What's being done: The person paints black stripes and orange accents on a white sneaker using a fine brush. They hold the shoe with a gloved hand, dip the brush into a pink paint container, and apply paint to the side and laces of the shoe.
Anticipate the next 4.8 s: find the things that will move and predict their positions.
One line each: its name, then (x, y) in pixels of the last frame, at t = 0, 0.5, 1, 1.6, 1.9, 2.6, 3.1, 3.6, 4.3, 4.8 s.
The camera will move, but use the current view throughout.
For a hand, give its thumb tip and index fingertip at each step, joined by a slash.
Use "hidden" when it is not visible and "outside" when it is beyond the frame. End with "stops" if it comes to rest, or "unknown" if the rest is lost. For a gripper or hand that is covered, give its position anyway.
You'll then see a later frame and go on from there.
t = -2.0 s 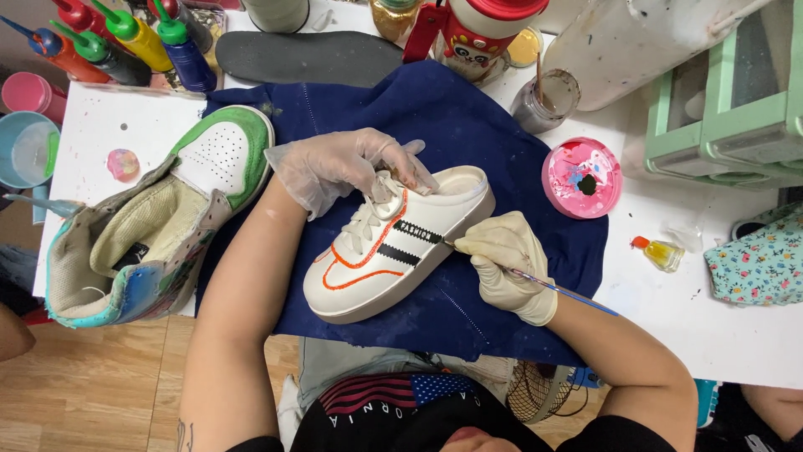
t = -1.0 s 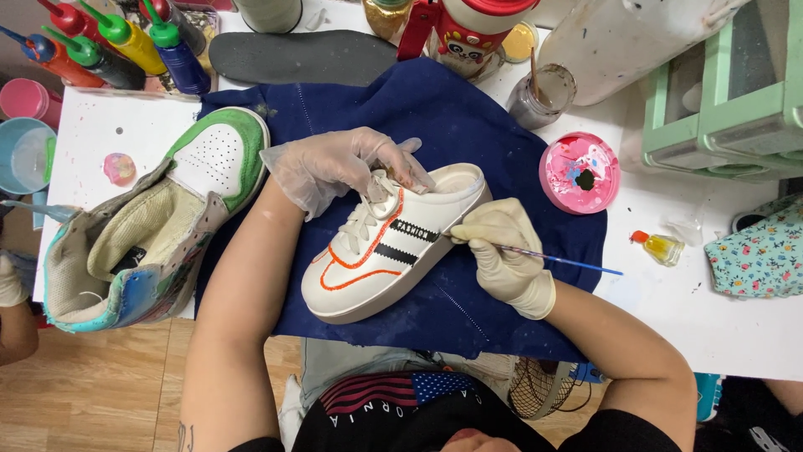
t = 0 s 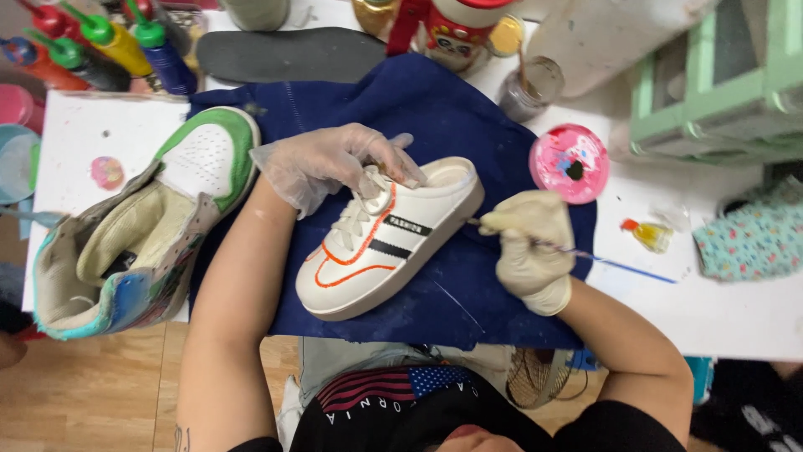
fine paintbrush with blue handle: (571, 251) (631, 198) (634, 210) (514, 272) (521, 270) (519, 263) (527, 264) stops
right hand: (499, 223)/(481, 221) (595, 165)/(612, 177) (620, 178)/(615, 193) (454, 252)/(446, 237) (461, 253)/(451, 240) (456, 244)/(451, 232) (468, 245)/(459, 236) (463, 241)/(453, 231) (470, 245)/(458, 234) (469, 236)/(460, 227)

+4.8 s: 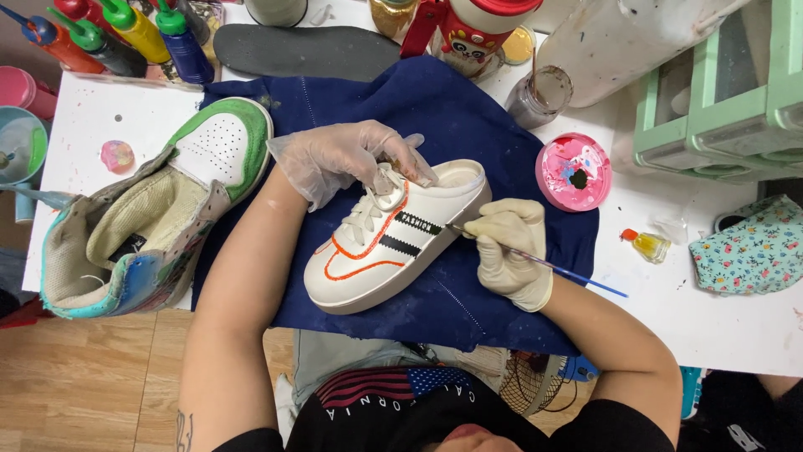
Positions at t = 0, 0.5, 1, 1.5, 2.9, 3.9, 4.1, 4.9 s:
white sneaker with orange trim and black stripes: (397, 235) (396, 236) (401, 241) (400, 239) (397, 248) (393, 256) stops
fine paintbrush with blue handle: (534, 260) (615, 270) (651, 219) (641, 213) (580, 290) (493, 314) stops
left hand: (381, 193)/(418, 176) (382, 192)/(420, 175) (396, 200)/(427, 187) (398, 196)/(424, 179) (409, 211)/(429, 192) (411, 236)/(435, 217) stops
right hand: (479, 236)/(469, 226) (558, 221)/(550, 212) (616, 188)/(619, 194) (603, 187)/(601, 192) (513, 251)/(516, 250) (433, 288)/(432, 281) (431, 284)/(430, 279) (429, 280)/(428, 278)

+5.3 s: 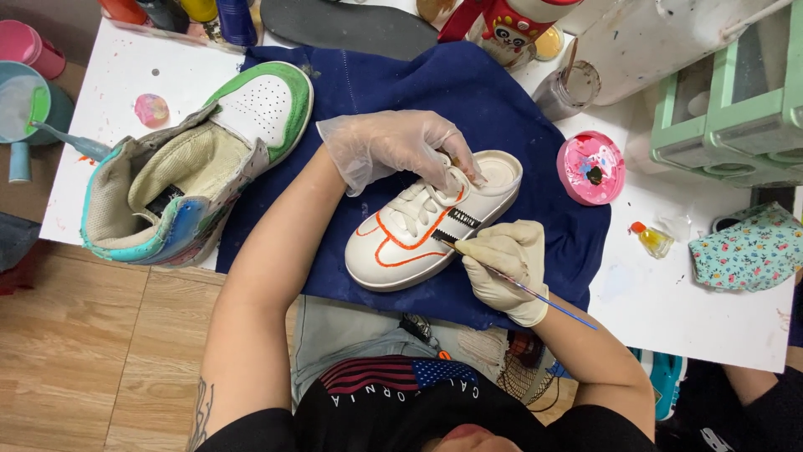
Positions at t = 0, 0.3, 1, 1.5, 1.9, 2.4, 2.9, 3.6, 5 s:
fine paintbrush with blue handle: (518, 285) (526, 286) (525, 285) (535, 280) (535, 287) (526, 282) (540, 282) (538, 281) (542, 288)
right hand: (461, 253)/(460, 250) (469, 252)/(468, 247) (468, 252)/(467, 248) (475, 251)/(473, 245) (473, 256)/(473, 251) (467, 250)/(466, 245) (479, 248)/(479, 244) (480, 254)/(475, 246) (482, 260)/(472, 250)

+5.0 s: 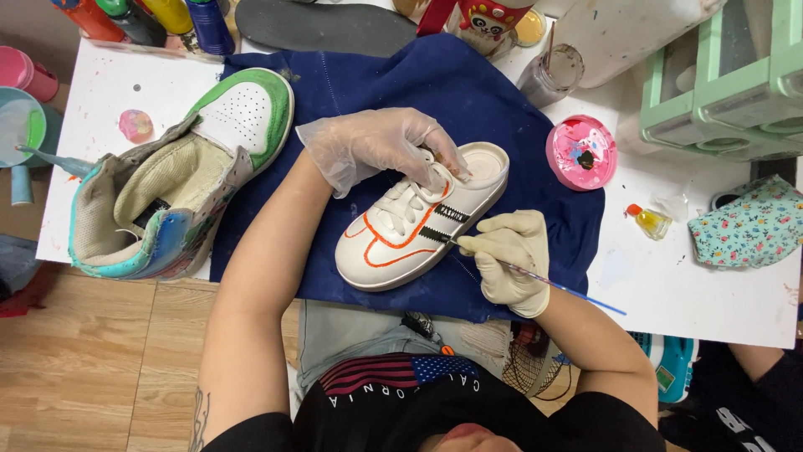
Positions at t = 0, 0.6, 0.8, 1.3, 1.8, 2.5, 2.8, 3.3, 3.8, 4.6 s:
fine paintbrush with blue handle: (536, 276) (533, 276) (517, 275) (531, 276) (563, 277) (653, 172) (659, 170) (618, 223) (529, 261) (538, 261)
left hand: (444, 195)/(461, 177) (441, 193)/(462, 178) (442, 194)/(461, 177) (440, 193)/(461, 178) (445, 191)/(462, 173) (452, 188)/(469, 172) (450, 189)/(467, 173) (447, 185)/(465, 167) (435, 180)/(458, 161) (440, 181)/(462, 163)
right hand: (474, 252)/(464, 243) (473, 253)/(463, 244) (457, 248)/(447, 232) (470, 250)/(459, 240) (500, 241)/(492, 232) (616, 151)/(615, 162) (622, 151)/(618, 170) (617, 183)/(591, 198) (472, 241)/(465, 228) (481, 234)/(477, 230)

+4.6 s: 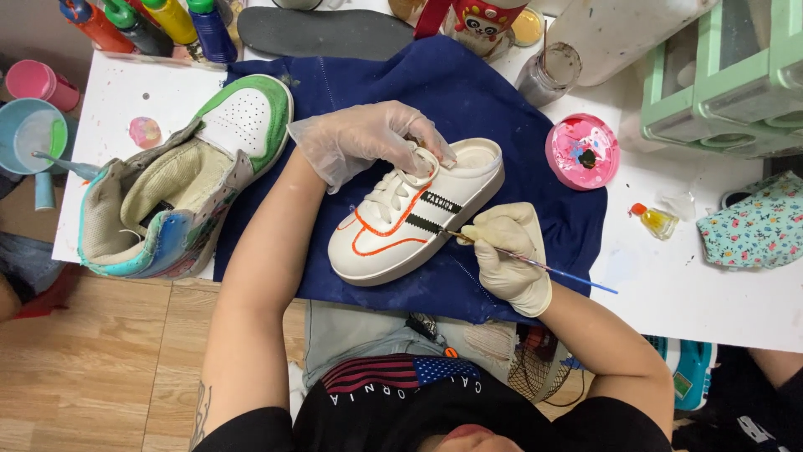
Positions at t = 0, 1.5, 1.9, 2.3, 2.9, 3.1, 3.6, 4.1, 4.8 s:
fine paintbrush with blue handle: (528, 261) (525, 266) (537, 261) (500, 301) (502, 289) (566, 279) (656, 210) (640, 176) (545, 269)
left hand: (428, 182)/(450, 164) (427, 185)/(450, 165) (421, 177)/(434, 162) (430, 178)/(442, 163) (423, 165)/(436, 150) (433, 162)/(450, 148) (449, 178)/(459, 161) (445, 185)/(459, 165) (439, 180)/(457, 162)
right hand: (471, 235)/(467, 230) (465, 237)/(459, 232) (480, 238)/(470, 228) (465, 261)/(457, 271) (477, 271)/(486, 271) (527, 244)/(519, 220) (626, 177)/(621, 188) (604, 157)/(602, 161) (493, 242)/(478, 237)

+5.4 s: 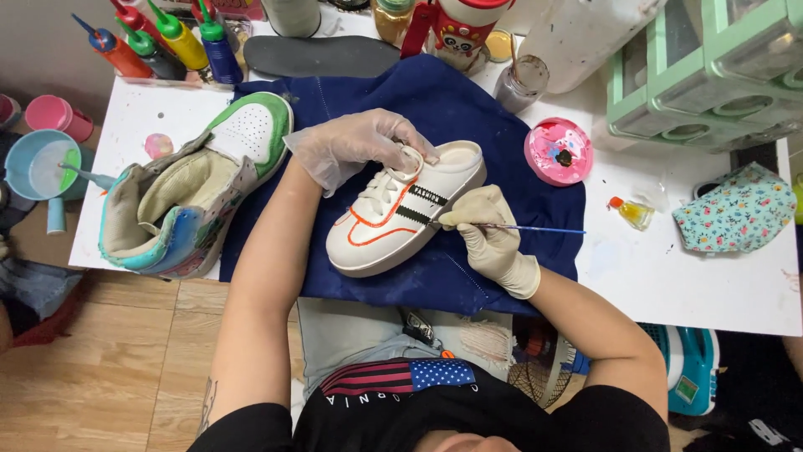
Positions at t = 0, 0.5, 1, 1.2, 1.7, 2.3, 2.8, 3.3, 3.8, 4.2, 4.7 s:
white sneaker with orange trim and black stripes: (405, 208) (404, 210) (403, 210) (403, 210) (401, 210) (401, 210) (401, 210) (400, 211) (400, 212) (401, 233) (415, 242)
fine paintbrush with blue handle: (507, 226) (504, 228) (508, 241) (509, 239) (491, 264) (492, 254) (501, 251) (498, 254) (550, 220) (597, 233) (636, 197)
left hand: (413, 178)/(430, 160) (411, 178)/(431, 159) (409, 177)/(430, 161) (409, 179)/(431, 161) (411, 179)/(431, 161) (410, 180)/(429, 164) (415, 180)/(429, 163) (412, 180)/(430, 162) (416, 186)/(431, 170) (450, 139)/(455, 186) (467, 236)/(469, 199)
right hand: (460, 222)/(446, 217) (453, 223)/(440, 217) (456, 231)/(445, 221) (458, 227)/(448, 217) (444, 240)/(438, 234) (447, 234)/(441, 227) (455, 231)/(447, 226) (452, 231)/(443, 228) (509, 188)/(501, 176) (561, 181)/(562, 175) (608, 175)/(607, 186)

